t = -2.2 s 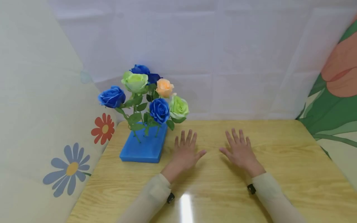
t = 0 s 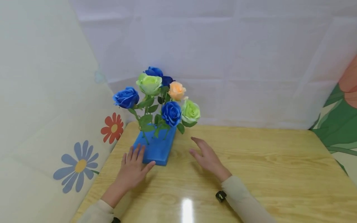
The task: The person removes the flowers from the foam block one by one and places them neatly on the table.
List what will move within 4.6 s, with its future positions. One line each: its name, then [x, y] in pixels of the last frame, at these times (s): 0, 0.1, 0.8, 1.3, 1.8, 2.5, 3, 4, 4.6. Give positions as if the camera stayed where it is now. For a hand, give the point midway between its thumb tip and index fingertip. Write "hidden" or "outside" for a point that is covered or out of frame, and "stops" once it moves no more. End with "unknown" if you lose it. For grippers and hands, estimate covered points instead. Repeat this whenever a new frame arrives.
blue rose: [133, 111] [133, 111] [133, 111] [133, 111] [133, 111] [133, 114] [125, 122] [194, 113] [221, 112]
right hand: [179, 142] [177, 143] [164, 142] [153, 140] [139, 137] [133, 135] [130, 138] [175, 142] [197, 139]

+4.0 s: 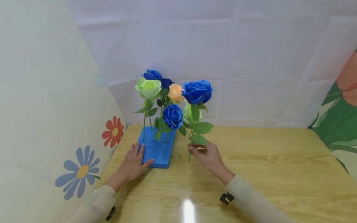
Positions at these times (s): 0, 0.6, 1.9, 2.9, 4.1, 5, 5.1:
blue rose: [195, 115] [223, 112] [205, 139] [195, 146] [190, 147] [193, 136] [193, 136]
right hand: [177, 145] [198, 141] [190, 156] [177, 161] [175, 161] [170, 144] [169, 142]

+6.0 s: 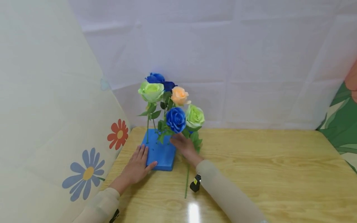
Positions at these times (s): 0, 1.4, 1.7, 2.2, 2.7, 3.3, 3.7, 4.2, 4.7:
light green rose: [192, 121] [198, 113] [201, 113] [206, 115] [213, 119] [216, 128] [215, 134] [213, 141] [210, 145]
right hand: [160, 134] [165, 131] [171, 132] [182, 138] [190, 144] [198, 151] [200, 156] [199, 160] [198, 162]

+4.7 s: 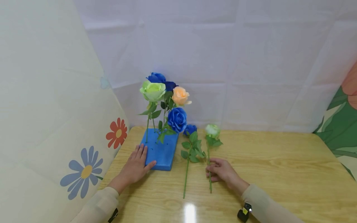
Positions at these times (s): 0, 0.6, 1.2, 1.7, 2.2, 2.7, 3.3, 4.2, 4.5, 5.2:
right hand: [197, 163] [194, 163] [194, 163] [186, 158] [174, 149] [167, 140] [160, 138] [150, 137] [149, 137] [146, 136]

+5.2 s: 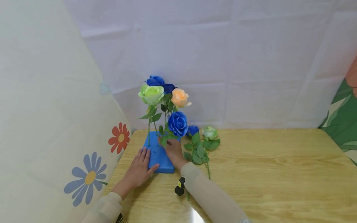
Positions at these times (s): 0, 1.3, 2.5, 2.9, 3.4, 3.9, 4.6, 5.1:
blue rose: [175, 131] [192, 113] [221, 119] [227, 124] [232, 132] [231, 139] [229, 147] [228, 149]
right hand: [148, 139] [171, 139] [203, 142] [212, 146] [218, 149] [219, 155] [218, 162] [217, 163]

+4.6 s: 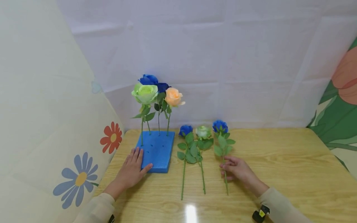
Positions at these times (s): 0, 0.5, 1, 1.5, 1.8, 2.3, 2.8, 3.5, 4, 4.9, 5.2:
right hand: [211, 161] [210, 163] [209, 162] [208, 164] [202, 160] [187, 152] [172, 146] [151, 136] [144, 134] [134, 130] [132, 129]

